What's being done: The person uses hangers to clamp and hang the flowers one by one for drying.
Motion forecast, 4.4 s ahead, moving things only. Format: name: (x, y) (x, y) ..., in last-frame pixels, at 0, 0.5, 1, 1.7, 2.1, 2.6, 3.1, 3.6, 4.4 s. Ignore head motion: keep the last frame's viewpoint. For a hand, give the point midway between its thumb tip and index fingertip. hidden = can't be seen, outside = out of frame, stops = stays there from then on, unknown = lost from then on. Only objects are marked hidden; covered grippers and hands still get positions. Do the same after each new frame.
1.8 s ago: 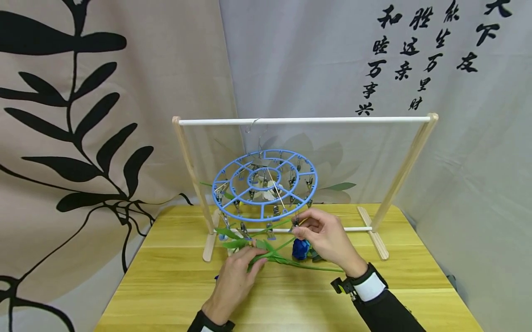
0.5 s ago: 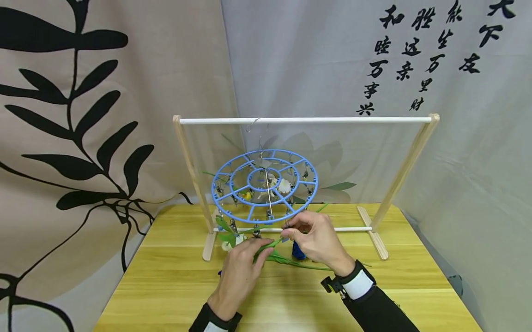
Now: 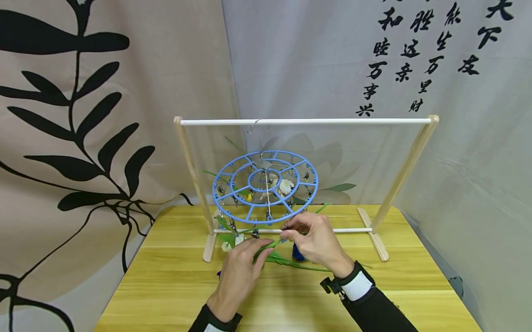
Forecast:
blue tulip: (271, 246) (270, 246) (268, 245) (262, 242) (253, 240) (244, 237) (236, 233) (231, 227) (232, 228)
pink tulip: (287, 262) (287, 262) (287, 262) (287, 262) (287, 262) (287, 262) (287, 262) (283, 262) (277, 257)
left hand: (270, 247) (269, 247) (268, 246) (260, 244) (251, 242) (240, 239) (232, 235) (223, 228) (226, 230)
right hand: (278, 232) (275, 231) (276, 230) (292, 237) (303, 244) (312, 259) (311, 271) (311, 273) (313, 260)

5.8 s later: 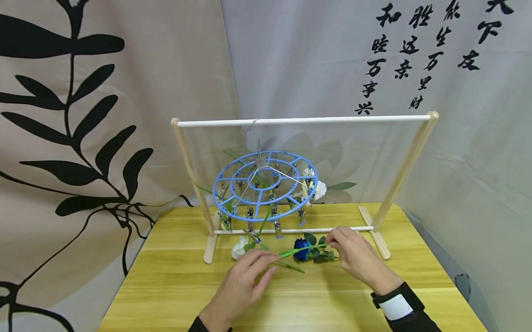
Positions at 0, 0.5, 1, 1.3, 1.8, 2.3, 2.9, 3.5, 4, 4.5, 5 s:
pink tulip: (287, 255) (284, 254) (282, 254) (281, 255) (280, 256) (276, 256) (275, 255) (274, 253) (270, 252) stops
left hand: (273, 263) (282, 256) (279, 257) (279, 257) (278, 257) (276, 257) (277, 257) (275, 254) (270, 253) stops
right hand: (325, 243) (314, 243) (310, 243) (310, 228) (297, 214) (291, 220) (284, 225) (280, 226) (276, 228) (272, 231) (270, 230)

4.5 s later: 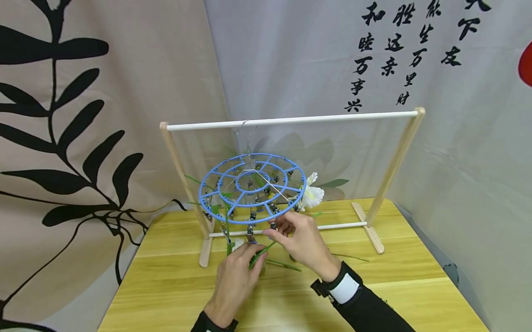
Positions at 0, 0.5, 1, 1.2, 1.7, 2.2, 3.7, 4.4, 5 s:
pink tulip: (262, 252) (261, 252) (263, 249) (263, 248) (263, 245) (264, 243) (258, 241) (248, 245) (240, 244)
left hand: (262, 253) (262, 252) (262, 251) (262, 250) (262, 248) (263, 247) (253, 247) (243, 249) (232, 248)
right hand: (265, 231) (264, 230) (266, 229) (265, 229) (264, 228) (264, 230) (284, 253) (288, 260) (290, 261)

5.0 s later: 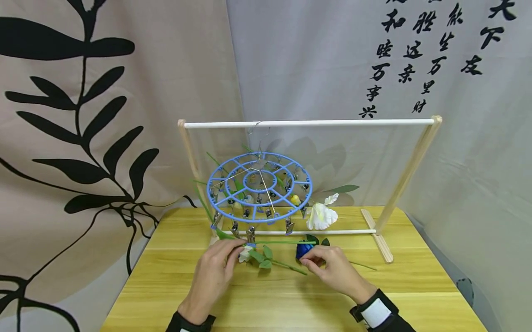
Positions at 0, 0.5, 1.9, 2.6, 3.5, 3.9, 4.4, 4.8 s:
pink tulip: (249, 243) (241, 238) (243, 233) stops
white rose: (264, 258) (264, 258) (267, 255) (267, 264) (270, 269) (268, 269) (265, 269) (251, 264)
left hand: (241, 246) (233, 242) (235, 239) (236, 251) (263, 274) (262, 275) (258, 274) (247, 266)
right hand: (297, 263) (297, 266) (294, 268) (297, 276) (296, 280) (298, 279) (295, 268) (291, 240)

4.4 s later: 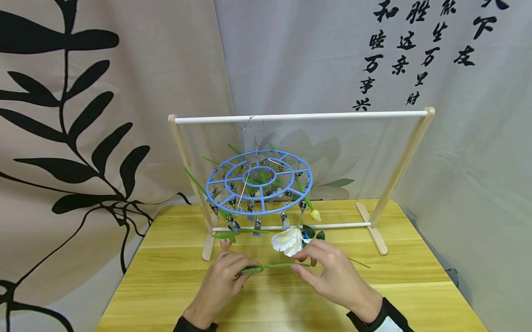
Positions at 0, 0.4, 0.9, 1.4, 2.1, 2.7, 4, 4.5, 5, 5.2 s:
white rose: (254, 269) (244, 261) (233, 255) (236, 256) (243, 251) (246, 247) (250, 244) stops
left hand: (254, 270) (242, 263) (232, 258) (236, 257) (242, 250) (244, 248) (252, 246) stops
right hand: (289, 264) (285, 236) (262, 226) (253, 225) (255, 227) (258, 226) (260, 227) (259, 229) (260, 226) (263, 225)

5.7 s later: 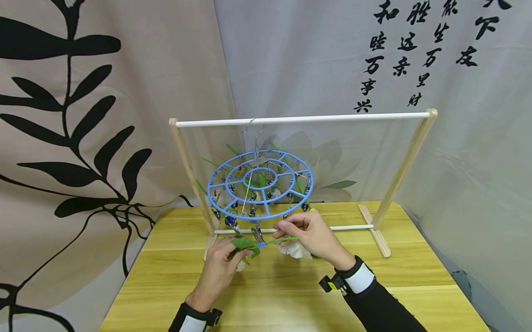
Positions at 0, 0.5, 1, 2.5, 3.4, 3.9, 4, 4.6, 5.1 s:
white rose: (248, 244) (242, 245) (237, 243) (220, 235) (227, 241) stops
blue rose with dark leaves: hidden (316, 250) (316, 250) (317, 250) (317, 251) (316, 257) (316, 257) (311, 269) (298, 278)
left hand: (249, 250) (244, 249) (237, 246) (218, 235) (215, 238) (215, 242) (215, 241) (239, 252) (283, 277)
right hand: (273, 227) (294, 227) (322, 226) (335, 258) (337, 260) (339, 257) (338, 256) (332, 261) (318, 265)

